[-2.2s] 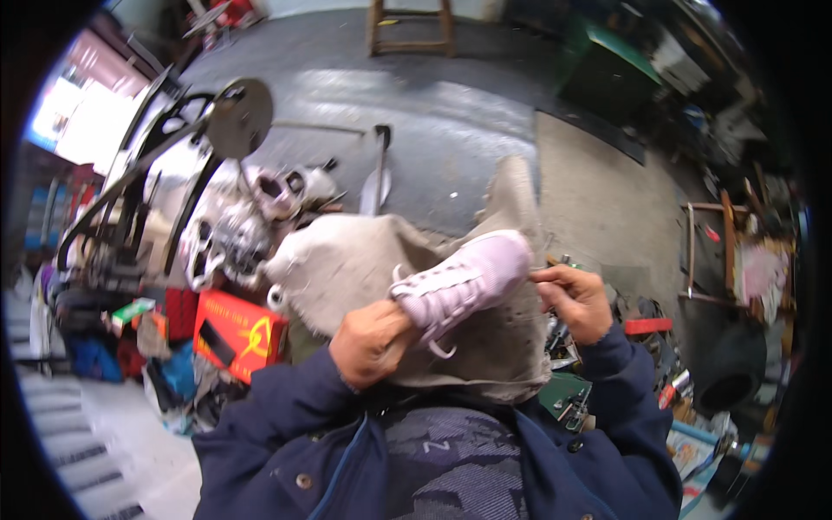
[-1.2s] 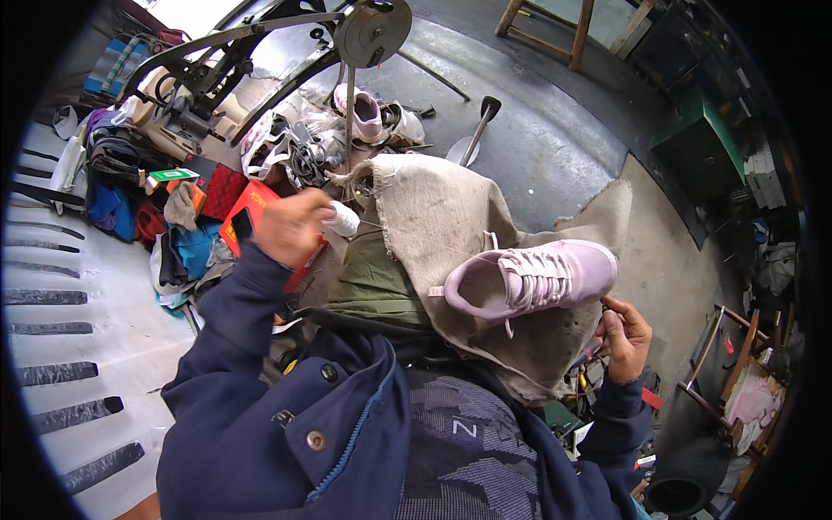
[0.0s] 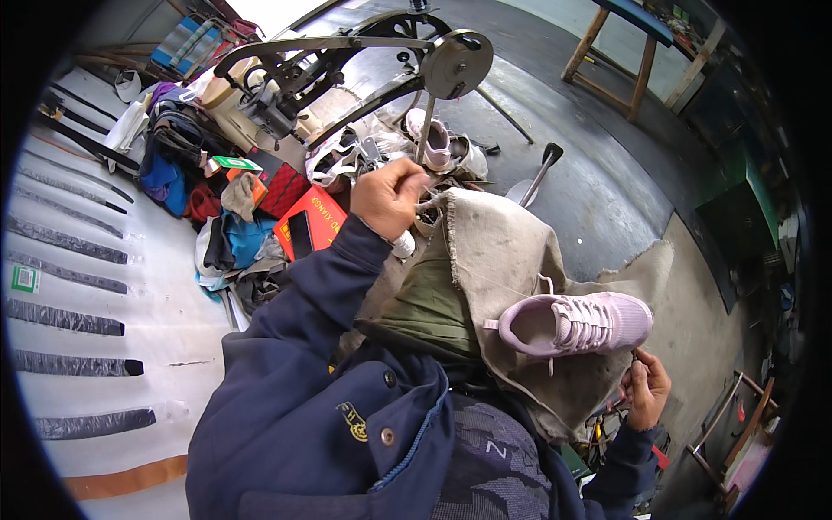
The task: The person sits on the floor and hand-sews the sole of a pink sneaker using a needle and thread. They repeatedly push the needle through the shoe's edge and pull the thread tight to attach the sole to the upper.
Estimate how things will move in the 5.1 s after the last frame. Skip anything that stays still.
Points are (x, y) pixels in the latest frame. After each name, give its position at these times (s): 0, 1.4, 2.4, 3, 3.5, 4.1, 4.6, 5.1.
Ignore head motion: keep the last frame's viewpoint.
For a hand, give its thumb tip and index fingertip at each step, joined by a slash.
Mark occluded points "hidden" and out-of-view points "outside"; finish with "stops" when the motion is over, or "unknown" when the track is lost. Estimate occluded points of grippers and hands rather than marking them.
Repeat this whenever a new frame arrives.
pink sneaker with pale laces: (576, 325) (575, 325) (584, 325) (597, 330) (609, 326) (599, 320) (594, 317) (571, 317)
metal stitching awl needle: (634, 357) (627, 358) (628, 358) (637, 366) (638, 365) (640, 343) (654, 371) (666, 399)
white sewing thread: (429, 204) (534, 320) hidden hidden hidden hidden hidden (648, 362)
left hand: (424, 177)/(421, 177) (514, 318)/(516, 323) (589, 319)/(596, 321) (621, 357)/(627, 350) (624, 363)/(631, 358) (631, 363)/(637, 358) (622, 325)/(628, 328) (558, 297)/(572, 302)
right hand: (638, 365)/(635, 350) (629, 366)/(627, 353) (629, 364)/(623, 354) (638, 373)/(633, 371) (639, 364)/(638, 368) (632, 342)/(646, 340) (645, 364)/(650, 374) (712, 410)/(686, 420)

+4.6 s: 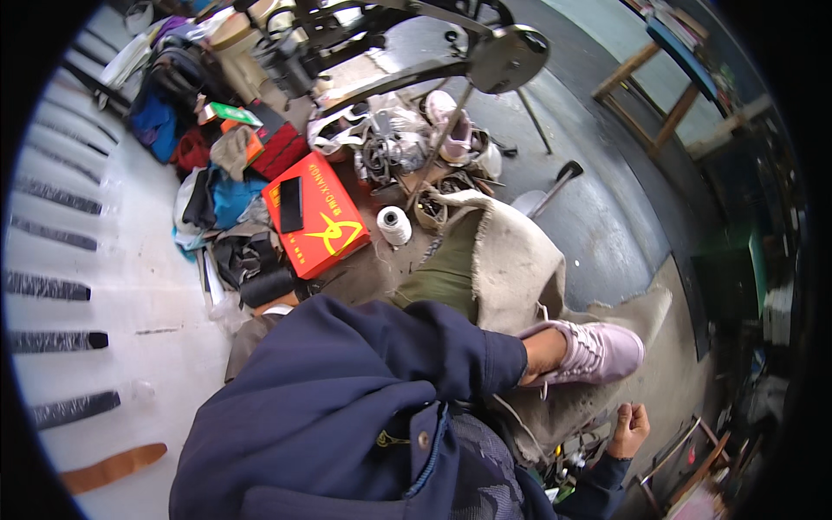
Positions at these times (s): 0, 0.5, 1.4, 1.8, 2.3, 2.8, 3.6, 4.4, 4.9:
pink sneaker with pale laces: (589, 352) (567, 348) (583, 351) (608, 363) (588, 381) (590, 366) (576, 353) (568, 344) (575, 350)
metal stitching awl needle: (632, 413) (637, 440) (625, 384) (618, 400) (610, 382) (622, 397) (617, 388) stops
white sewing thread: hidden (622, 403) (579, 353) (598, 372) (600, 352) (598, 363) (596, 362) (574, 359) (589, 350)
left hand: (615, 367)/(619, 370) (559, 327)/(571, 332) (379, 200)/(385, 191) (598, 383)/(622, 387) (627, 368)/(631, 367) (616, 353)/(628, 346) (514, 277)/(513, 308) (387, 283)/(381, 310) (462, 233)/(472, 189)
right hand: (624, 402)/(624, 411) (676, 459)/(652, 463) (606, 367)/(620, 381) (608, 408)/(615, 401) (603, 397)/(609, 386) (614, 392)/(621, 377) (597, 372)/(614, 378) (591, 363)/(600, 380) (599, 368)/(606, 377)

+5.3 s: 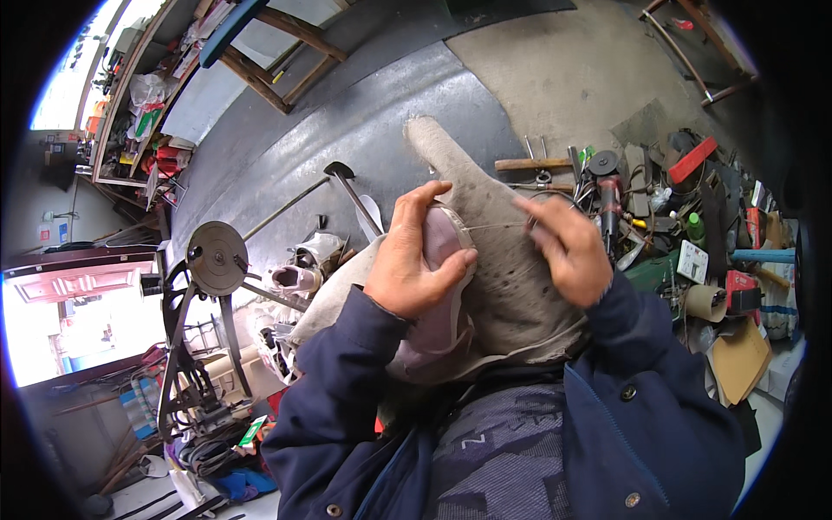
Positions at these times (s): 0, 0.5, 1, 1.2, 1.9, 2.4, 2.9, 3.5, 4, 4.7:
pink sneaker with pale laces: (438, 292) (433, 289) (437, 291) (436, 292) (439, 279) (463, 256) (462, 297) (485, 287) (494, 250) (468, 252)
metal stitching awl needle: (530, 224) (475, 249) (474, 235) (472, 235) (487, 233) (501, 224) (509, 251) (529, 241) (523, 218) (524, 202)
white sewing thread: (494, 226) (494, 226) (494, 226) hidden hidden hidden (381, 355) (403, 348) (415, 329) (421, 292)
left hand: (474, 259)/(443, 181) (458, 256)/(432, 189) (461, 255)/(448, 190) (461, 255)/(449, 192) (423, 364)/(427, 343) (478, 296)/(482, 262) (484, 323)/(489, 276) (500, 312)/(511, 269) (505, 306)/(520, 281) (417, 322)/(409, 317)
right hand: (543, 231)/(526, 198) (503, 276)/(473, 243) (508, 240)/(477, 238) (503, 239)/(479, 237) (522, 236)/(489, 232) (532, 237)/(504, 226) (545, 261)/(513, 254) (544, 242)/(530, 242) (532, 223)/(534, 222) (531, 207)/(530, 203)

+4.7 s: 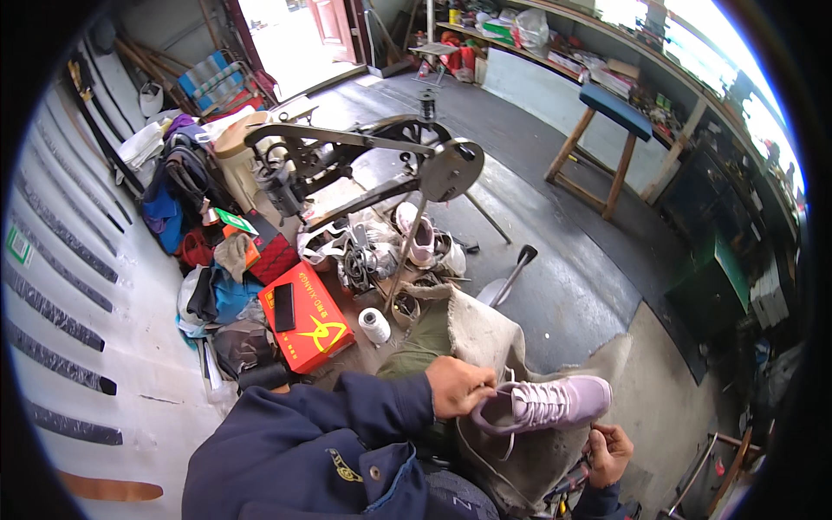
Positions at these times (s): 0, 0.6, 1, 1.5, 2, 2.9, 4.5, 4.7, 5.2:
white sewing thread: (504, 385) (443, 363) (442, 370) (450, 376) (458, 378) (432, 373) (577, 404) (591, 406) (576, 408)
left hand: (493, 396)/(491, 387) (483, 422)/(525, 413) (505, 425)/(530, 427) (515, 438)/(539, 436) (521, 440)/(543, 435) (525, 426)/(544, 419) (457, 338)/(472, 328) (560, 401)/(587, 403) (512, 394)/(534, 373)
right hand: (595, 432)/(593, 430) (585, 438)/(585, 434) (587, 438)/(586, 435) (597, 437)/(597, 437) (592, 428)/(591, 429) (580, 423)/(595, 437) (588, 414)/(575, 423) (579, 431)/(578, 400) (570, 423)/(565, 428)

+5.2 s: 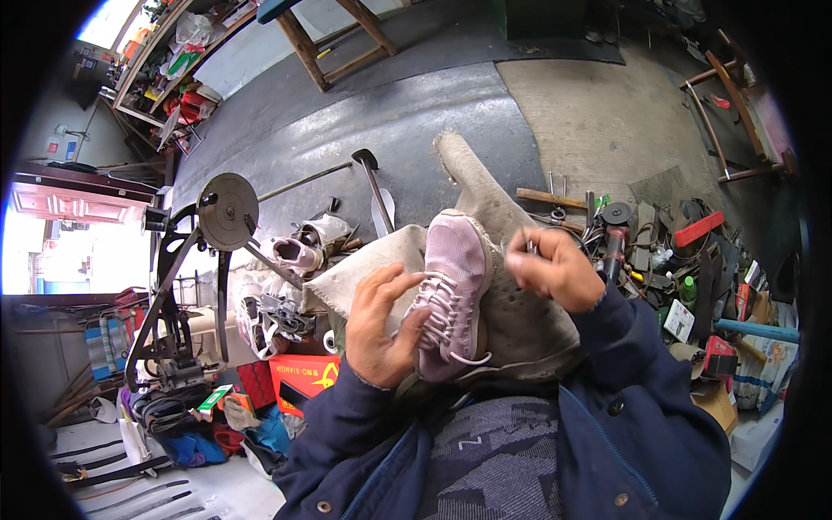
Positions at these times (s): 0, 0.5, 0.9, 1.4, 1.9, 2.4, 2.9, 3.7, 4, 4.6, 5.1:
pink sneaker with pale laces: (452, 292) (452, 292) (452, 292) (451, 296) (441, 296) (445, 299) (450, 284) (445, 286) (447, 284) (452, 277) (449, 276)
metal stitching awl needle: (529, 247) (556, 246) (528, 231) (530, 250) (518, 257) (521, 256) (524, 257) (506, 254) (502, 258) (506, 249) (502, 248)
white sewing thread: (499, 250) (516, 220) (502, 241) (510, 241) (502, 248) (496, 234) stops
left hand: (422, 313)/(415, 279) (386, 370)/(391, 367) (293, 359)/(316, 364) (328, 390)/(351, 399) (338, 415)/(354, 425) (351, 394)/(333, 374) (489, 357)/(476, 300) (448, 331)/(458, 292) (453, 330)/(468, 298) (475, 342)/(473, 281) (468, 347)/(473, 282)
right hand: (513, 266)/(516, 272) (577, 199)/(563, 220) (524, 206)/(522, 230) (487, 271)/(512, 258) (479, 264)/(506, 259) (482, 268)/(506, 256) (489, 261)/(505, 254) (525, 269)/(502, 235) (521, 279)/(496, 244) (540, 260)/(505, 249) (532, 255)/(504, 249)

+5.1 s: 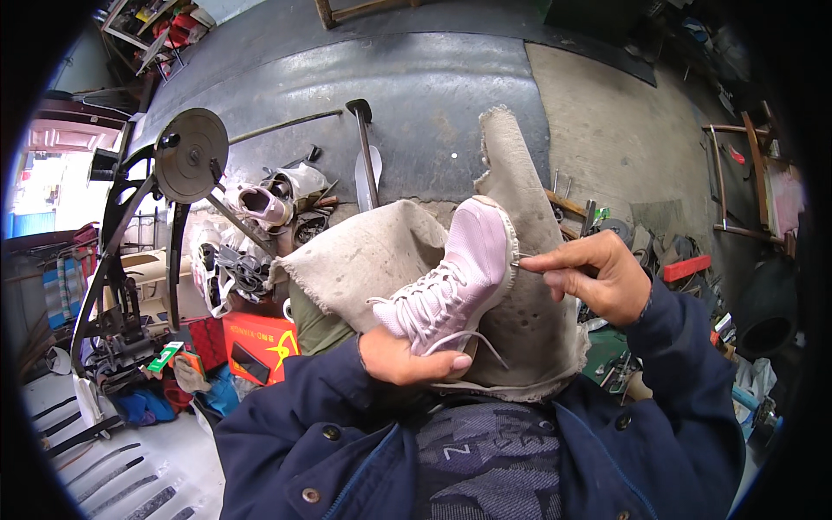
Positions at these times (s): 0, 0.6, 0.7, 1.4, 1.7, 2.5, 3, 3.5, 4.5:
pink sneaker with pale laces: (455, 283) (455, 282) (455, 282) (459, 284) (459, 288) (476, 279) (492, 270) (500, 265) (496, 249)
metal stitching awl needle: (523, 265) (521, 261) (523, 260) (527, 255) (533, 260) (553, 267) (559, 264) (566, 257) (563, 230)
white sewing thread: (527, 246) (527, 246) (527, 246) hidden hidden (316, 371) (370, 324) (380, 313) (396, 295)
left hand: (463, 367)/(476, 290) (451, 357)/(474, 309) (448, 356)/(471, 320) (457, 353)/(471, 334) (446, 380)/(457, 328) (395, 368)/(407, 371) (473, 310)/(497, 284) (504, 305)/(518, 271) (505, 277)/(518, 245)
right hand: (553, 280)/(526, 267) (547, 276)/(524, 259) (544, 274)/(525, 261) (533, 266)/(528, 262) (549, 271)/(535, 260) (558, 281)/(547, 266) (566, 274)/(554, 265) (574, 263)/(568, 260) (542, 242)/(563, 236)

